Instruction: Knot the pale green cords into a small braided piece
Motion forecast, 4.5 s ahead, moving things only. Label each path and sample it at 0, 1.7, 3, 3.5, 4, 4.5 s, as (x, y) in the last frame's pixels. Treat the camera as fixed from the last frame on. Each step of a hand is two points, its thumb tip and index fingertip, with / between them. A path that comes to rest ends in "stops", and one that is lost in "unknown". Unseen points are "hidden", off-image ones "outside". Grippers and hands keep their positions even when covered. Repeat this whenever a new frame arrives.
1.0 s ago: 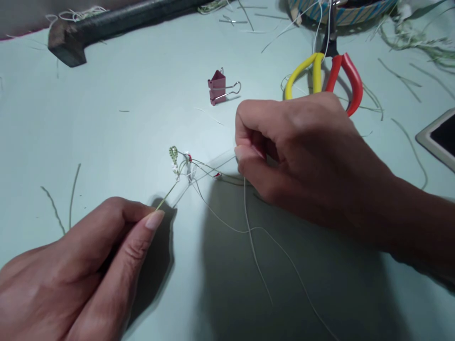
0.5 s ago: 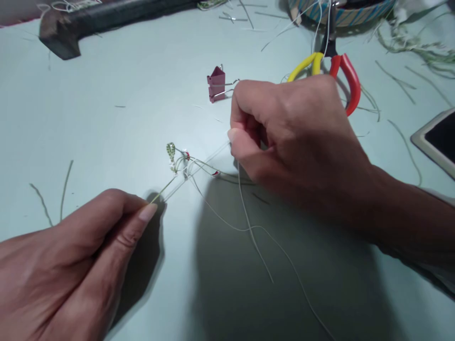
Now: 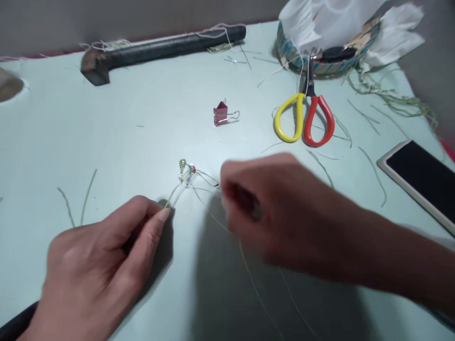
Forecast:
pale green and white cord braid: (185, 180) (197, 198) (192, 174) (194, 177) (191, 176) (187, 179)
left hand: (166, 217)/(161, 232) outside (170, 228)/(204, 198) unknown
right hand: (236, 202)/(247, 213) outside/(243, 321) (287, 195)/(292, 220) (275, 219)/(272, 236) (267, 201)/(268, 218) (213, 175)/(211, 194)

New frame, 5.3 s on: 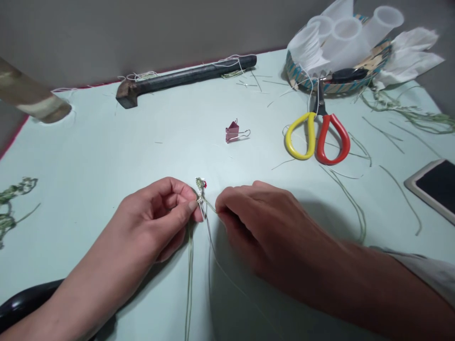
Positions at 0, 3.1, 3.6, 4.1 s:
left hand: (204, 201)/(199, 213) (209, 202)/(197, 226) unknown
right hand: (231, 211)/(236, 237) (239, 232)/(229, 252) (248, 228)/(236, 248) (234, 244)/(224, 262)

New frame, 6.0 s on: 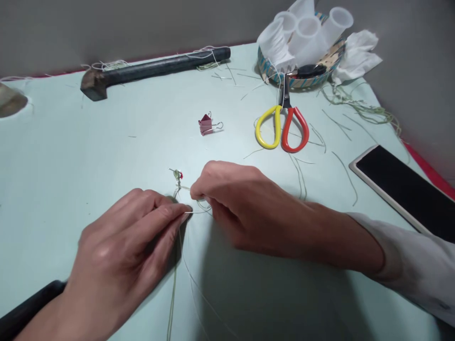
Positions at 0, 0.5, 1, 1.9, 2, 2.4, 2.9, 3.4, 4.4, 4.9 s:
right hand: (218, 201)/(201, 212) (213, 203)/(211, 216) (207, 202)/(204, 215) (206, 210)/(198, 216) (205, 210)/(198, 215) (204, 207)/(199, 216) (202, 210)/(198, 218) (202, 211)/(199, 217) (216, 211)/(201, 209) (257, 230)/(234, 206)

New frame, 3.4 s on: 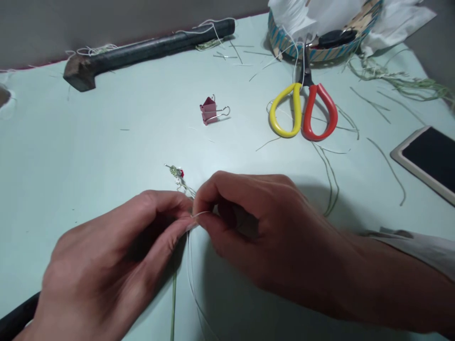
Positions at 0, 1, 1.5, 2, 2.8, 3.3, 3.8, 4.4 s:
left hand: (187, 228)/(187, 211) (185, 239)/(203, 218) unknown
right hand: (208, 218)/(204, 227) (225, 217)/(207, 215) (278, 240)/(248, 210) unknown

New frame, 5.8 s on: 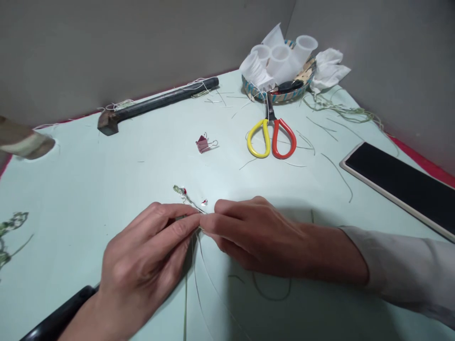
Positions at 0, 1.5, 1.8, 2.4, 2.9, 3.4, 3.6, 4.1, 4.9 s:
pale green and white cord braid: (188, 200) (183, 204) (186, 206) (192, 214) (185, 208) (184, 202) (185, 201) (185, 201) (181, 203)
left hand: (190, 230)/(214, 229) (178, 209)/(170, 207) (156, 225)/(140, 224) unknown
right hand: (219, 227)/(206, 235) (231, 236)/(214, 242) (233, 237)/(212, 242) (210, 255)/(199, 230) (214, 241)/(213, 236) (227, 238)/(230, 252) (228, 242)/(230, 256) (234, 239)/(236, 252) (236, 237)/(228, 246)

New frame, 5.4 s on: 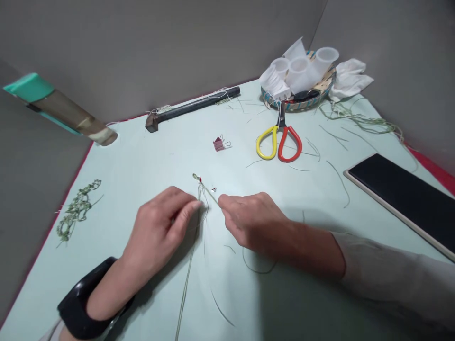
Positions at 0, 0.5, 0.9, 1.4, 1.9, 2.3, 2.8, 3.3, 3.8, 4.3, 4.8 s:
left hand: (198, 201)/(198, 211) (201, 181)/(198, 177) (208, 187)/(197, 180) (204, 185)/(201, 194) (207, 185)/(199, 197) (203, 187)/(200, 198) (199, 192)/(194, 202) (201, 189)/(197, 200) (202, 186)/(198, 199) (203, 189)/(197, 200) (202, 189)/(194, 198)
right hand: (231, 214)/(227, 219) (229, 211)/(227, 221) (231, 211)/(231, 223) (230, 212)/(233, 225) (230, 207)/(231, 219) (236, 204)/(236, 211) (190, 212)/(194, 227) (200, 243)/(207, 256) (221, 185)/(216, 193) (221, 192)/(214, 197) (263, 232)/(268, 245)

